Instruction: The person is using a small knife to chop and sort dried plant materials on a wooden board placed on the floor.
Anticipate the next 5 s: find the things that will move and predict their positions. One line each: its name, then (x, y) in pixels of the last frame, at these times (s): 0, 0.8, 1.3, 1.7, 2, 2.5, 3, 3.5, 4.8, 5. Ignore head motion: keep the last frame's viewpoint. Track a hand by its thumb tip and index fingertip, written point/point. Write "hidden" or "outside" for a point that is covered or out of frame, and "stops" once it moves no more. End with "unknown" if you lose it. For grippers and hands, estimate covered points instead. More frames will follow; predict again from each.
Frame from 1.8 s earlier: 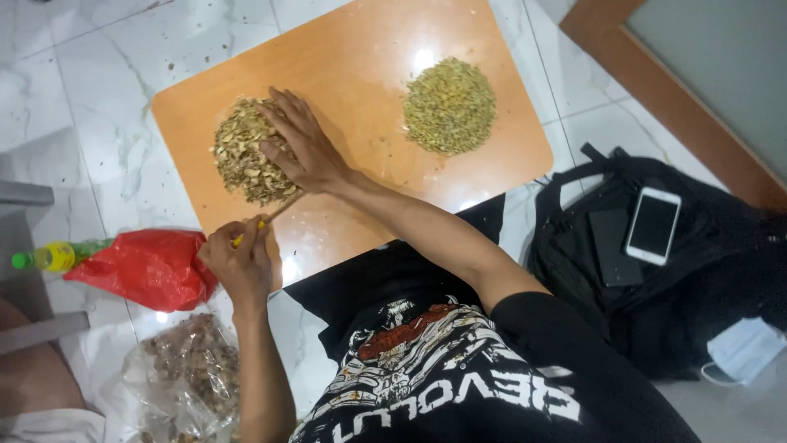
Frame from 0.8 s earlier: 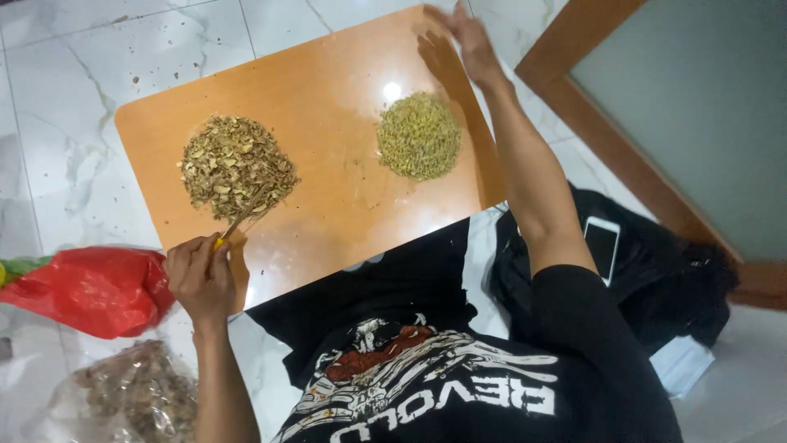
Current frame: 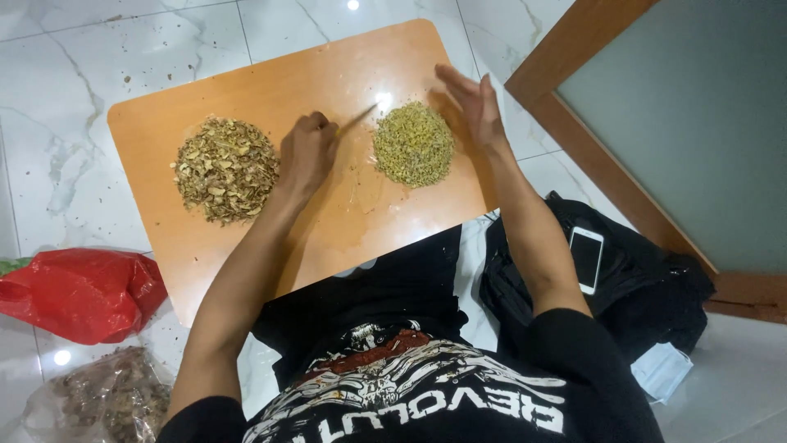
small knife with yellow handle: (337, 130) (369, 89) (384, 64) (354, 161) (378, 185) (379, 172) (366, 90) (358, 142) (378, 193) (387, 181)
left hand: (339, 129)/(334, 136) (365, 83)/(364, 86) (379, 68)/(385, 71) (348, 170)/(354, 173) (377, 187)/(378, 183) (382, 175)/(389, 166) (359, 89)/(362, 95) (357, 148)/(357, 146) (383, 198)/(375, 203) (394, 188)/(387, 190)
right hand: (488, 76)/(443, 67) (516, 74)/(473, 57) (496, 105)/(468, 77) (507, 123)/(479, 93) (513, 114)/(465, 89) (505, 101)/(455, 82) (500, 86)/(456, 66) (463, 93)/(428, 85) (528, 144)/(495, 111) (520, 135)/(493, 103)

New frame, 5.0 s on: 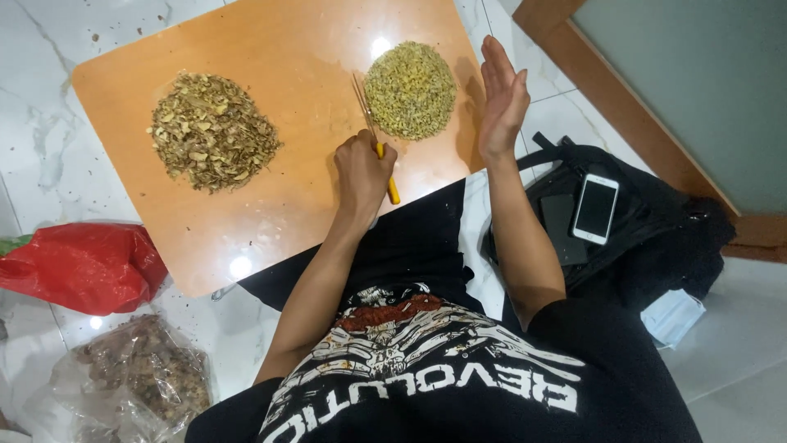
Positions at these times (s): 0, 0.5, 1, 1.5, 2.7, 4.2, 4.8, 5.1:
small knife with yellow handle: (376, 140) (354, 132) (336, 109) (377, 154) (351, 136) (121, 236) (135, 255) (139, 243)
left hand: (384, 148)/(376, 151) (357, 140)/(348, 135) (336, 118)/(330, 114) (388, 157)/(377, 163) (354, 149)/(350, 150) (135, 221)/(93, 203) (115, 255)/(168, 258) (135, 251)/(116, 221)
right hand: (522, 77)/(490, 40) (482, 37)/(433, 20) (441, 39)/(405, 27) (426, 127)/(421, 99) (435, 118)/(425, 82) (461, 76)/(473, 57) (466, 90)/(477, 72) (478, 91)/(487, 73)

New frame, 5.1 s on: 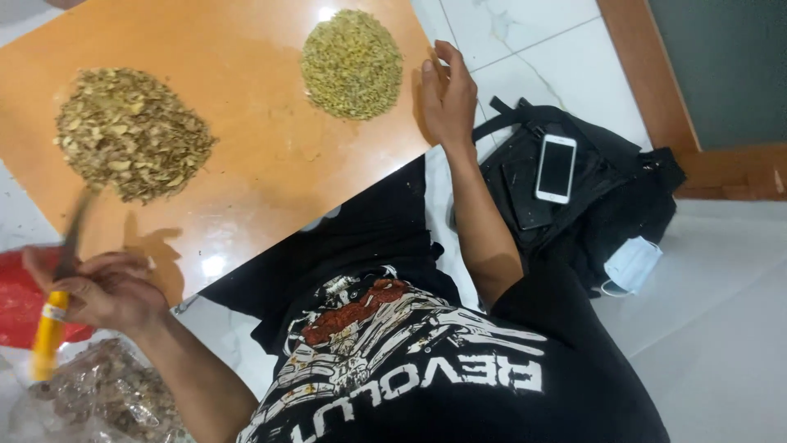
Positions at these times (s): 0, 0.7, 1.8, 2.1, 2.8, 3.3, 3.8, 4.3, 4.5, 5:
small knife with yellow handle: (61, 281) (86, 293) (74, 281) (70, 281) (81, 270) (86, 272) (67, 280) (63, 272) (77, 261) (81, 255)
white smartphone: (556, 169) (570, 146) (193, 201) (16, 262) (163, 203) (492, 176) (466, 208) stops
left hand: (58, 292)/(26, 259) (102, 282)/(53, 278) (103, 255)/(30, 264) (104, 263)/(21, 262) (111, 254)/(37, 250) (116, 257)/(47, 251) (98, 273)/(33, 259) (76, 274)/(3, 278) (96, 259)/(11, 266) (103, 250)/(27, 245)
right hand: (430, 66)/(436, 44) (572, 161)/(597, 169) (364, 205)/(338, 132) (261, 233)/(233, 160) (389, 180)/(393, 109) (545, 176)/(563, 146) (573, 158)/(585, 157) (379, 120)/(374, 142) (227, 165)/(217, 149) (129, 123)/(123, 118)

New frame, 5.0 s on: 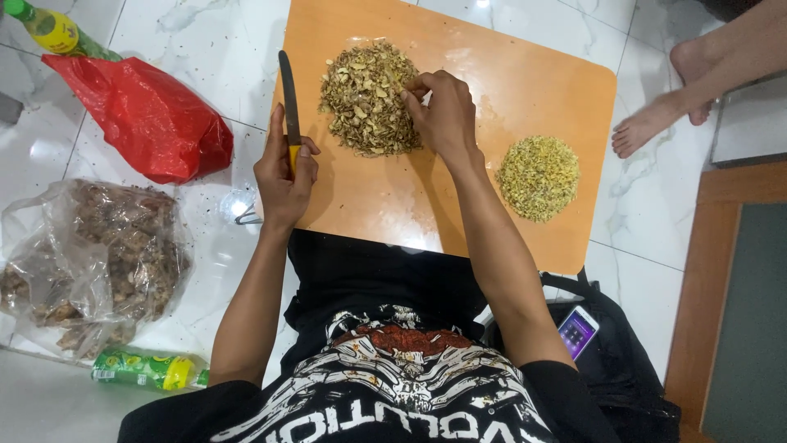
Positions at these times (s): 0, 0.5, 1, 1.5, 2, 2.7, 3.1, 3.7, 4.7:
small knife with yellow handle: (294, 140) (295, 139) (295, 142) (297, 139) (299, 139) (302, 141) (302, 143) (343, 182) (404, 222)
left hand: (305, 150)/(279, 106) (308, 150)/(282, 107) (303, 152)/(283, 112) (309, 150)/(285, 107) (312, 150)/(291, 111) (313, 153)/(295, 109) (315, 155)/(295, 111) (347, 191)/(344, 156) (391, 245)/(409, 217)
right hand: (408, 99)/(408, 93) (405, 91)/(404, 70) (385, 147)/(384, 140) (402, 99)/(401, 91) (412, 86)/(408, 85) (398, 89)/(391, 89) (404, 75)/(390, 72) (431, 196)/(430, 186) (430, 206)/(431, 203)

